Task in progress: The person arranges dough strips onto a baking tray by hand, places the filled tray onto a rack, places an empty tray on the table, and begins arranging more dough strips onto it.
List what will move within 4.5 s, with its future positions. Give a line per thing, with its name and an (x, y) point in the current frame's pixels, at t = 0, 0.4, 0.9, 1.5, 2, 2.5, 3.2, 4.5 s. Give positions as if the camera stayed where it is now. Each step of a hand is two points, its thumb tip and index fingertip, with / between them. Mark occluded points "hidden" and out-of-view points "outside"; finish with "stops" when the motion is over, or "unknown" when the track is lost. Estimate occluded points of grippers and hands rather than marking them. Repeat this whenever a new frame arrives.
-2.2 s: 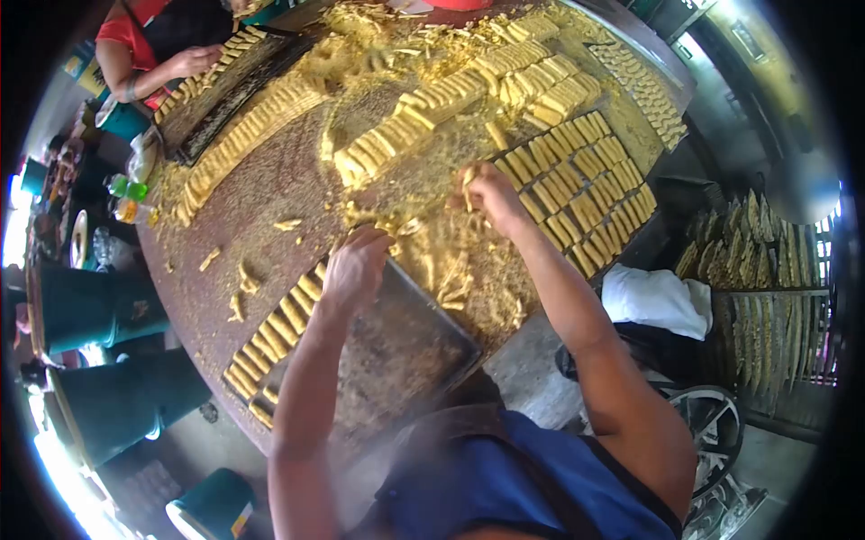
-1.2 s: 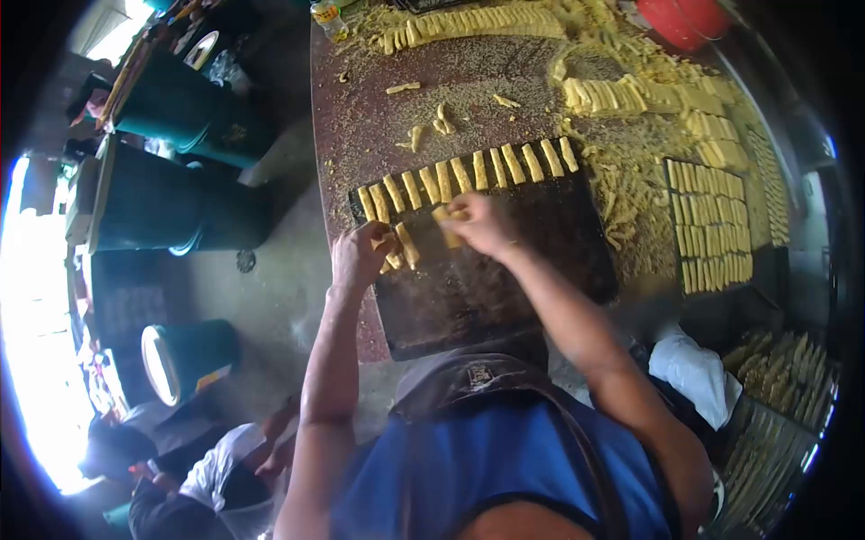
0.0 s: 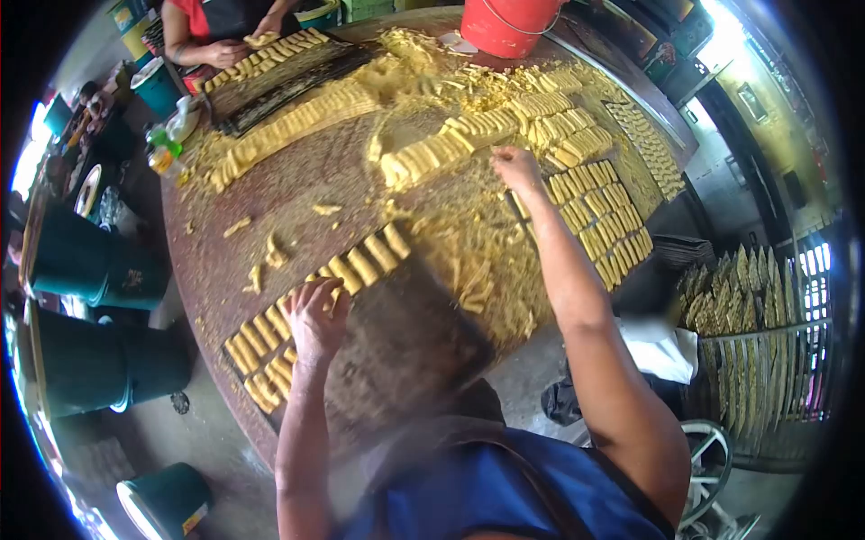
row of sliced dough strips: (419, 161) (434, 156) (440, 173) (415, 188) (419, 184) (402, 195) stops
handful of dough strips: hidden hidden hidden hidden (459, 171) (467, 179) (332, 325) (345, 324)
left hand: (345, 296)/(339, 283) (428, 172)/(421, 129) (431, 206)/(415, 156) (449, 206)/(437, 173) (445, 204)/(433, 172) (301, 353)/(289, 354) (272, 337)/(269, 331) (333, 357)/(317, 337)
right hand: (490, 157)/(493, 154) (463, 155)/(439, 130) (468, 144)/(471, 136) (446, 161)/(458, 159) (446, 154)/(445, 164) (462, 165)/(464, 169) (303, 342)/(314, 326) (333, 323)/(336, 313)

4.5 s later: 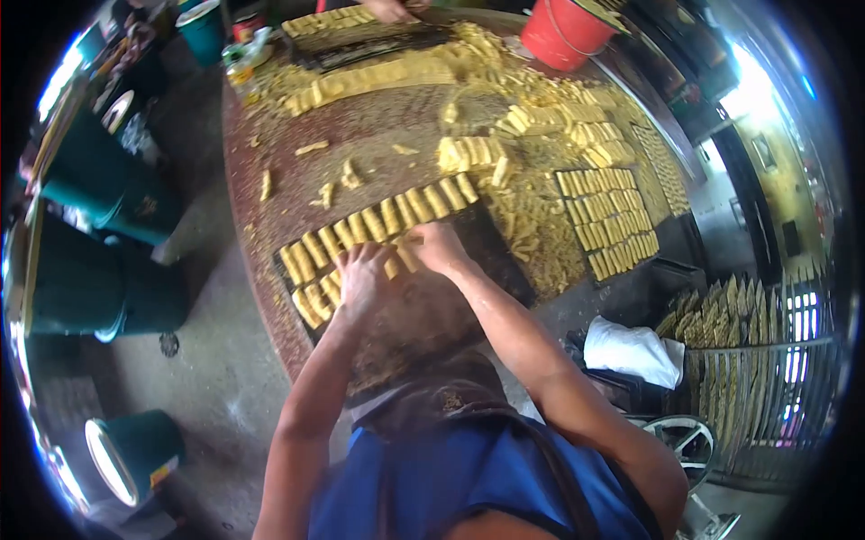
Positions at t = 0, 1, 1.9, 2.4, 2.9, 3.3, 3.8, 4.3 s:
handful of dough strips: (400, 256) (367, 271) stops
handful of dough strips: hidden (490, 159) (424, 238) (446, 240) (461, 236) (457, 242) (456, 231) (444, 234)
single dough strip: hidden hidden hidden hidden hidden hidden (487, 251) (394, 317)
left hand: (404, 272)/(393, 250) (491, 173)/(482, 145) (433, 270)/(427, 244) (459, 251)/(454, 225) (463, 248)/(462, 225) (468, 251)/(474, 231) (476, 244)/(469, 222) (261, 361)/(256, 351)
right hand: (405, 243)/(408, 236) (497, 142)/(495, 144) (425, 242)/(435, 220) (452, 229)/(457, 207) (475, 220)/(481, 208) (484, 214)/(484, 213) (488, 256)/(496, 242) (394, 320)/(399, 301)

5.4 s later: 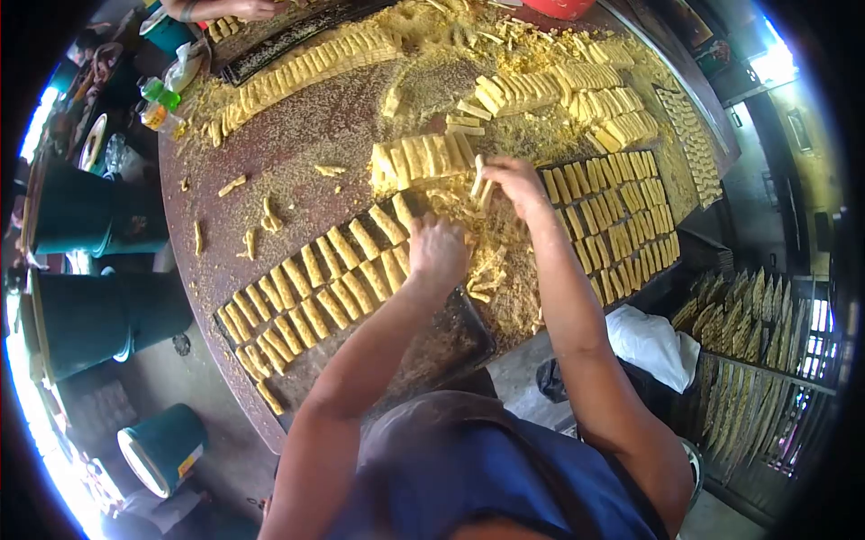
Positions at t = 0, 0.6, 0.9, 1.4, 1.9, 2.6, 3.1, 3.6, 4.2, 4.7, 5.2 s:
row of sliced dough strips: (422, 159) (422, 159) (422, 159) (422, 159) (422, 159) (422, 159) (422, 159) (422, 159) (407, 163) stops
handful of dough strips: (481, 182) (462, 157) (443, 194) (281, 397) (302, 390) (304, 387) (313, 379) (313, 373) (304, 379) (297, 385) (297, 385)
handful of dough strips: hidden hidden hidden hidden hidden hidden hidden hidden hidden (433, 162) (447, 237)
left hand: (471, 242)/(454, 235) (234, 346)/(218, 326) (274, 395)/(266, 382) (286, 419)/(272, 402) (305, 417)/(291, 402) (291, 391)/(282, 378) (317, 406)/(305, 385) (321, 397)/(305, 375) (416, 200)/(403, 158) (432, 192)/(409, 149) (239, 371)/(230, 359)
right hand: (481, 170)/(483, 162) (446, 150)/(460, 140) (440, 187)/(445, 186) (282, 399)/(284, 382) (303, 380)/(311, 360) (325, 379)/(329, 355) (333, 359)/(338, 343) (317, 364)/(315, 349) (429, 143)/(442, 158) (431, 153)/(439, 151) (430, 246)/(432, 227)

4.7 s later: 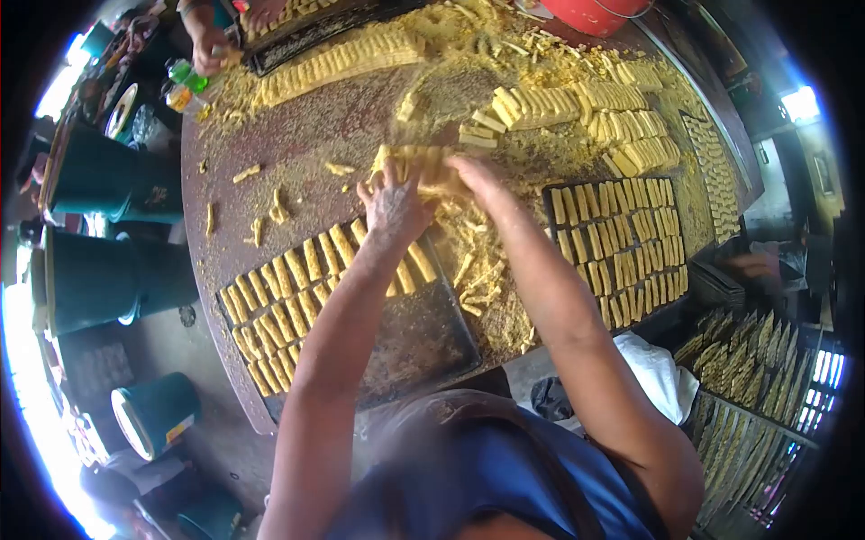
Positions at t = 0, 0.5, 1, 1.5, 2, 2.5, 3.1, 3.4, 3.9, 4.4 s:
handful of dough strips: (443, 170) (457, 236) (353, 314) (364, 308) (393, 304) (392, 304) (401, 310) (375, 326) stops
few dough strips: hidden hidden hidden hidden hidden hidden (459, 160) (472, 137) (495, 132) hidden
left hand: (435, 201)/(416, 156) (232, 349)/(225, 338) (301, 378)/(293, 362) (348, 378)/(337, 357) (366, 365)/(355, 341) (384, 362)/(373, 339) (389, 340)/(379, 317) (428, 224)/(425, 204) (483, 135)/(476, 129) (423, 193)/(422, 168)
right hand: (439, 162)/(450, 160) (423, 255)/(430, 235) (325, 350)/(331, 338) (353, 342)/(363, 311) (379, 326)/(390, 308) (384, 322)/(394, 306) (455, 276)/(459, 268) (473, 147)/(473, 132) (505, 138)/(501, 137) (491, 131)/(493, 130)

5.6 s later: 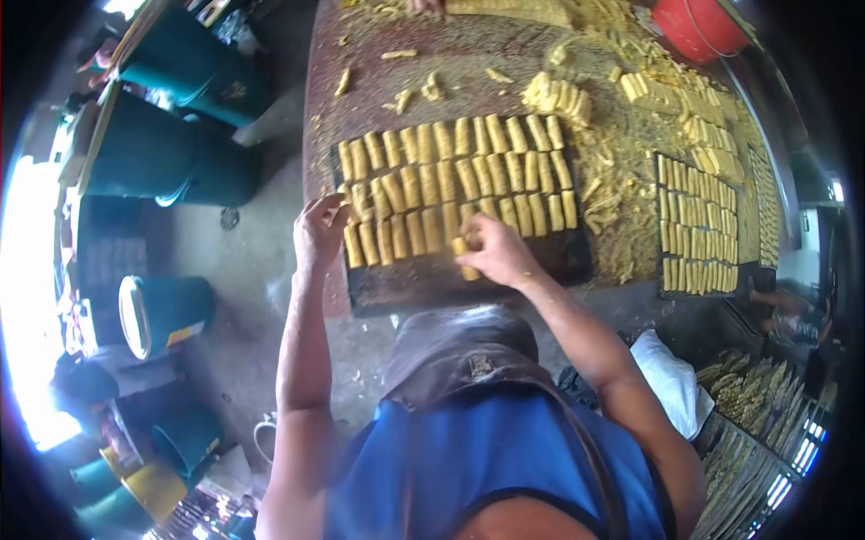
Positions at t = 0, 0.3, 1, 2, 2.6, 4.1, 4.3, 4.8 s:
single dough strip: (465, 258) (363, 292) hidden (358, 286) stops
handful of dough strips: hidden hidden (582, 111) (427, 245) (381, 280) (435, 272) stops
left hand: (346, 210)/(341, 196) (349, 246)/(344, 224) (539, 133)/(539, 106) (311, 215)/(311, 200) (354, 322)/(361, 296) (419, 307)/(423, 290) (411, 298)/(410, 290) (425, 301)/(430, 280)
right hand: (459, 259)/(463, 236) (353, 291)/(363, 270) (581, 96)/(583, 103) (412, 243)/(415, 235) (388, 273)/(406, 262) (449, 274)/(461, 254) (459, 267)/(468, 250) (460, 256)/(464, 249)

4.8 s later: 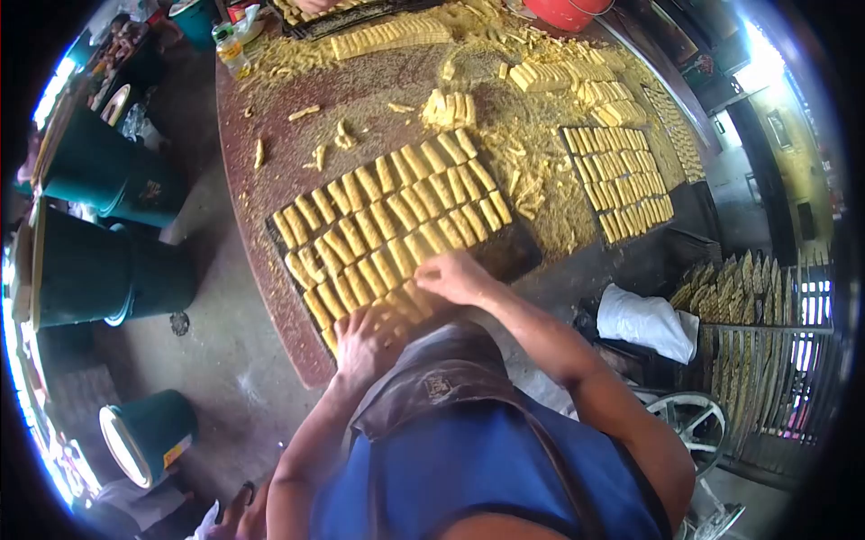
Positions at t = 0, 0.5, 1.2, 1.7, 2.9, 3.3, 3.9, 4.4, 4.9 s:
handful of dough strips: (401, 305) (372, 329) stops
handful of dough strips: hidden hidden (464, 100) (491, 97) (445, 280) (467, 278) (497, 262) (484, 258) (484, 258)
left hand: (403, 336)/(401, 315) (462, 131)/(450, 102) (456, 117)/(436, 95) (443, 118)/(436, 95) (451, 314)/(443, 292) (475, 299)/(464, 279) (494, 288)/(491, 266) (492, 291)/(496, 276) (478, 248)/(470, 241)
right hand: (420, 284)/(421, 276) (454, 97)/(454, 106) (447, 85)/(446, 94) (484, 85)/(480, 87) (446, 278)/(449, 263) (467, 266)/(471, 263) (502, 251)/(505, 233) (489, 109)/(491, 115) (449, 107)/(453, 99)

